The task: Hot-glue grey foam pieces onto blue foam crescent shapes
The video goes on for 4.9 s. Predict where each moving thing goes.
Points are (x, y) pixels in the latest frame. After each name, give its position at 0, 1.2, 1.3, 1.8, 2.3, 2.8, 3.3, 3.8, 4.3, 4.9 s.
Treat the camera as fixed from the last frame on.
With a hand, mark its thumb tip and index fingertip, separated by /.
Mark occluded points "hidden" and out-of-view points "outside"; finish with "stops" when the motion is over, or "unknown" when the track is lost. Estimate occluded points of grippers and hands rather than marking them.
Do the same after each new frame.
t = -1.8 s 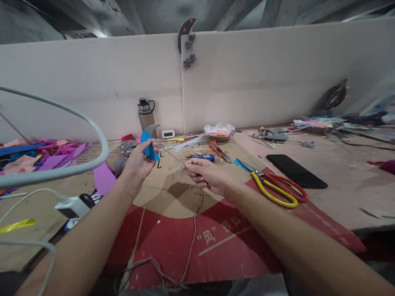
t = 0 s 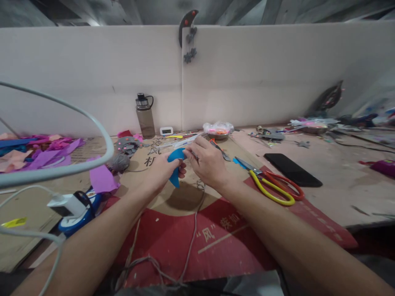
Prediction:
blue foam crescent partly covered in grey: (178, 155) (182, 158) (182, 158) (185, 158) (187, 158) (188, 159) (183, 154) stops
grey yarn strand: (202, 196) (204, 191) (204, 191) (205, 189) (205, 187) (204, 186) (202, 186) (202, 187) (203, 186) (205, 185)
left hand: (183, 162)/(184, 161) (187, 167)/(186, 166) (187, 166)/(185, 167) (188, 165)/(184, 167) (189, 165)/(183, 169) (190, 166)/(187, 167) (187, 161)/(183, 163) (186, 163)/(185, 160) (186, 163)/(181, 166) (187, 161)/(179, 166)
right hand: (186, 150)/(188, 157) (188, 149)/(190, 152) (188, 150)/(191, 152) (190, 148)/(193, 153) (191, 148)/(195, 154) (193, 151)/(195, 153) (196, 148)/(192, 151) (190, 151)/(191, 158) (190, 153)/(191, 159) (192, 150)/(194, 157)

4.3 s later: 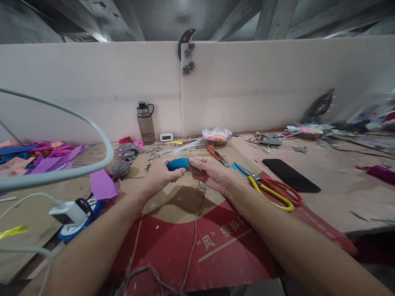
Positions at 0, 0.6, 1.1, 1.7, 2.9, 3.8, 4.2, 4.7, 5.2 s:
blue foam crescent partly covered in grey: (183, 164) (184, 161) (190, 153) (181, 156) (159, 152) (153, 150) (150, 152) stops
blue hot glue gun: hidden hidden (202, 163) (202, 163) (202, 163) (202, 164) (203, 140) (189, 153) (189, 153)
grey yarn strand: (202, 193) (203, 192) (205, 191) (201, 195) (200, 208) (201, 194) stops
left hand: (186, 170)/(182, 172) (187, 168)/(179, 173) (186, 159)/(181, 163) (180, 161)/(179, 162) (169, 154)/(165, 153) (163, 151)/(158, 150) (159, 153)/(153, 152) stops
right hand: (190, 160)/(191, 166) (192, 157)/(194, 163) (199, 149)/(198, 156) (187, 169)/(184, 167) (183, 172)/(179, 175) (204, 169)/(206, 171) (204, 159)/(200, 149) (190, 166)/(186, 157) (190, 167)/(186, 156)

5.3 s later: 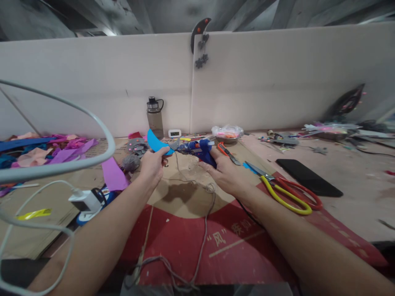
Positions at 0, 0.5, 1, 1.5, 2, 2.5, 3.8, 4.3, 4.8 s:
blue foam crescent partly covered in grey: (159, 147) (160, 147) (160, 147) (164, 146) (167, 147) (169, 147) (169, 149) (173, 150) (178, 151)
blue hot glue gun: (201, 148) (201, 148) (201, 149) (203, 147) (204, 145) (206, 144) (221, 160) hidden hidden
grey yarn strand: (211, 190) (211, 190) (211, 190) (211, 190) (211, 190) (211, 190) (212, 200) (211, 193) (212, 191)
left hand: (170, 147)/(164, 148) (171, 147)/(165, 148) (171, 147)/(165, 148) (175, 148)/(169, 149) (177, 150)/(173, 150) (179, 151)/(174, 152) (179, 150)/(173, 151) (184, 153)/(178, 153) (189, 156)/(184, 154)
right hand: (201, 162)/(197, 151) (202, 162)/(197, 150) (202, 162)/(196, 151) (202, 161)/(198, 149) (204, 160)/(198, 149) (205, 158)/(201, 148) (192, 158)/(189, 160) (191, 155)/(189, 158) (191, 155)/(190, 157)

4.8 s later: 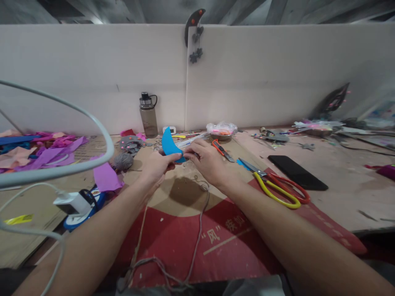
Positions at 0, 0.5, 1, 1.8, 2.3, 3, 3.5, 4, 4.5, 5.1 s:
blue foam crescent partly covered in grey: (172, 150) (174, 151) (177, 152) (184, 154) (186, 155) (187, 152) (194, 149) (189, 156) stops
left hand: (183, 154)/(178, 152) (185, 157)/(182, 153) (188, 160)/(185, 155) (194, 168)/(190, 160) (195, 171)/(195, 160) (192, 164)/(192, 153) (179, 146)/(189, 164) (185, 152)/(184, 157) (182, 148)/(186, 156) (190, 155)/(191, 151)
right hand: (185, 153)/(184, 155) (187, 154)/(190, 155) (189, 154)/(192, 156) (192, 155)/(196, 160) (192, 155)/(199, 161) (197, 154)/(189, 152) (199, 144)/(200, 151) (192, 155)/(195, 160) (192, 157)/(196, 162) (192, 152)/(200, 161)

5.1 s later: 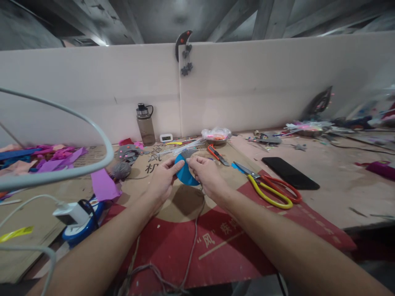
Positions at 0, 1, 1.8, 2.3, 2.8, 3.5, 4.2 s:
blue foam crescent partly covered in grey: (183, 164) hidden (153, 156) (157, 156) (158, 157) (160, 157) (161, 158)
blue hot glue gun: hidden hidden (202, 164) (207, 135) (189, 151) stops
grey yarn strand: (203, 199) (187, 190) (200, 198) stops
right hand: (186, 159)/(194, 167) (182, 172)/(178, 177) (203, 170)/(208, 171) (204, 153)/(202, 142) (189, 163)/(187, 157) stops

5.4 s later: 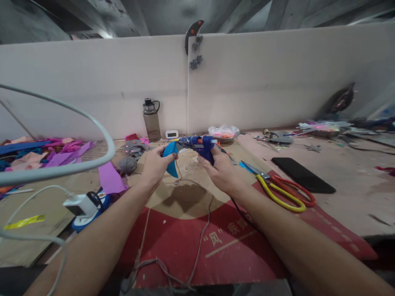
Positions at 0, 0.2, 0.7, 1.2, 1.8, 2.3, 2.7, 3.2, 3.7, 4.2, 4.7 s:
blue foam crescent partly covered in grey: (170, 153) (171, 153) (172, 154) (169, 153) (174, 154) (175, 156) (183, 160) (186, 160) (187, 159) (189, 160) (192, 162)
blue hot glue gun: (202, 145) (203, 145) (214, 137) (207, 153) (213, 160) hidden hidden hidden hidden hidden hidden
grey yarn strand: (212, 197) (212, 197) (212, 197) (212, 197) (211, 195) (213, 202) (212, 193) (212, 193) (213, 190) (214, 188) (217, 185)
left hand: (177, 155)/(177, 148) (177, 155)/(178, 148) (178, 156)/(177, 152) (176, 151)/(172, 147) (182, 155)/(179, 150) (181, 159)/(180, 154) (186, 166)/(191, 159) (192, 167)/(193, 161) (193, 166)/(191, 164) (193, 167)/(191, 168) (194, 168)/(193, 168)
right hand: (199, 155)/(196, 145) (199, 155)/(196, 146) (210, 145)/(208, 144) (205, 156)/(207, 161) (181, 163)/(186, 155) (190, 157)/(187, 161) (193, 153)/(191, 158) (196, 152)/(196, 155) (197, 152)/(197, 154) (196, 152)/(196, 155) (196, 154)/(202, 161)

